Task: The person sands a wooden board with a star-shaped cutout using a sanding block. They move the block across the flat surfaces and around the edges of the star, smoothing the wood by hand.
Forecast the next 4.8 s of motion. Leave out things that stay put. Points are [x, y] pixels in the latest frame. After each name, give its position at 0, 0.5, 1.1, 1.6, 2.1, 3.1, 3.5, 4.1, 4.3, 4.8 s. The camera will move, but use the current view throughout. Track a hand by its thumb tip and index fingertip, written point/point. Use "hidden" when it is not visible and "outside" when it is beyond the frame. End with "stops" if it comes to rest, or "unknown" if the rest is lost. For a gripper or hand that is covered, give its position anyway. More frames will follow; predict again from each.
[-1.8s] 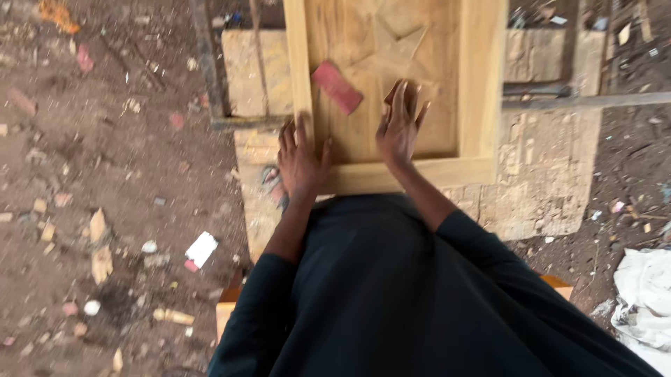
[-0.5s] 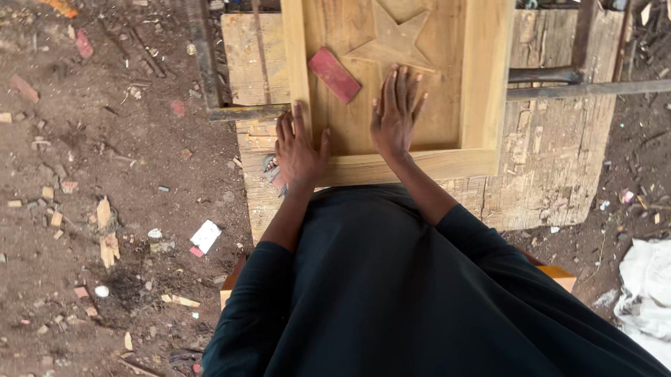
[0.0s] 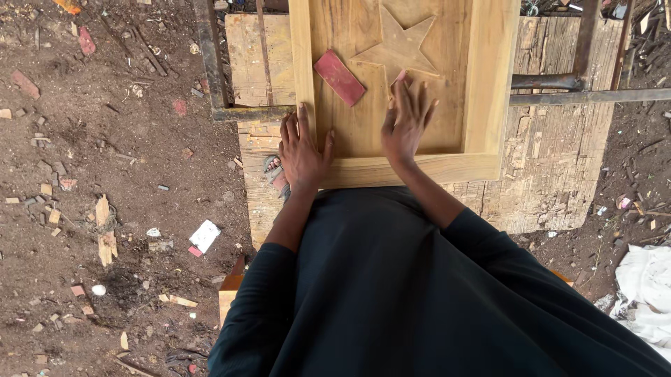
folded reddish sandpaper piece: [399, 87] [396, 91] [398, 99] [399, 84] [393, 105] [386, 109] [392, 108] [391, 110] [389, 103] [390, 104]
right hand: [391, 105]/[399, 83] [382, 108]/[404, 81] [390, 106]/[408, 79] [388, 110]/[405, 84] [387, 106]/[402, 78] [378, 114]/[401, 83] [373, 119]/[403, 84] [377, 118]/[401, 88] [387, 117]/[403, 93] [379, 119]/[401, 91]

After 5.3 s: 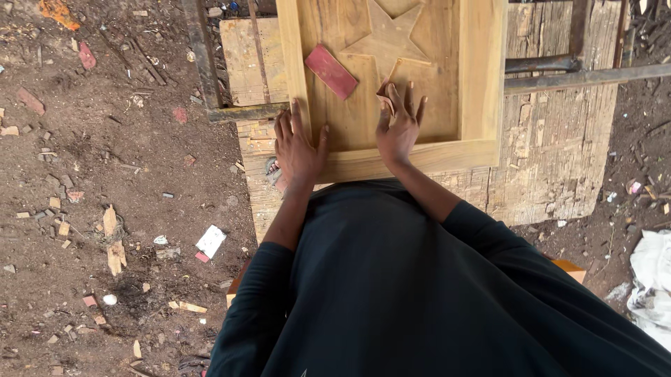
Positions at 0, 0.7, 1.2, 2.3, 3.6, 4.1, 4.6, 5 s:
folded reddish sandpaper piece: [387, 97] [390, 95] [397, 76] [397, 81] [404, 83] [401, 82] [401, 85] [390, 88]
right hand: [385, 105]/[391, 86] [390, 103]/[399, 75] [392, 100]/[396, 80] [399, 98]/[396, 77] [410, 97]/[404, 80] [405, 96]/[401, 80] [403, 100]/[401, 82] [383, 109]/[388, 86]

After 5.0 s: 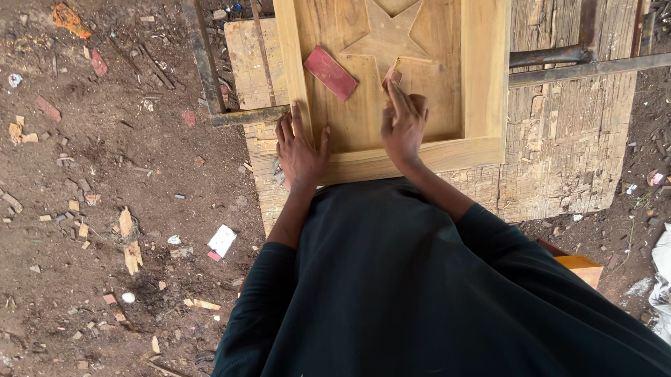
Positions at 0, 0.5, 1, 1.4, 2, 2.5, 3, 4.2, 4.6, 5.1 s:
right hand: [385, 104]/[390, 81] [383, 109]/[384, 84] [383, 105]/[393, 76] [381, 105]/[391, 75] [383, 103]/[395, 73] [386, 100]/[394, 65] [389, 93]/[396, 62] [394, 83]/[392, 72] stops

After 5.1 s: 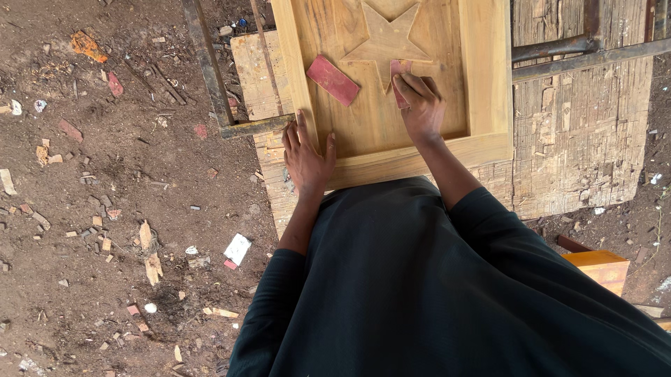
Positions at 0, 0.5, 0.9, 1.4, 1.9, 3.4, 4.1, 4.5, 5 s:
folded reddish sandpaper piece: [401, 81] [403, 84] [409, 84] [487, 80] hidden [412, 93] [391, 86] [390, 91] [390, 96]
right hand: [399, 87]/[396, 76] [403, 89]/[400, 77] [409, 86]/[407, 77] [488, 78]/[484, 70] [520, 169]/[516, 183] [410, 96]/[409, 84] [388, 106]/[392, 86] [378, 119]/[393, 90] [386, 107]/[396, 74]

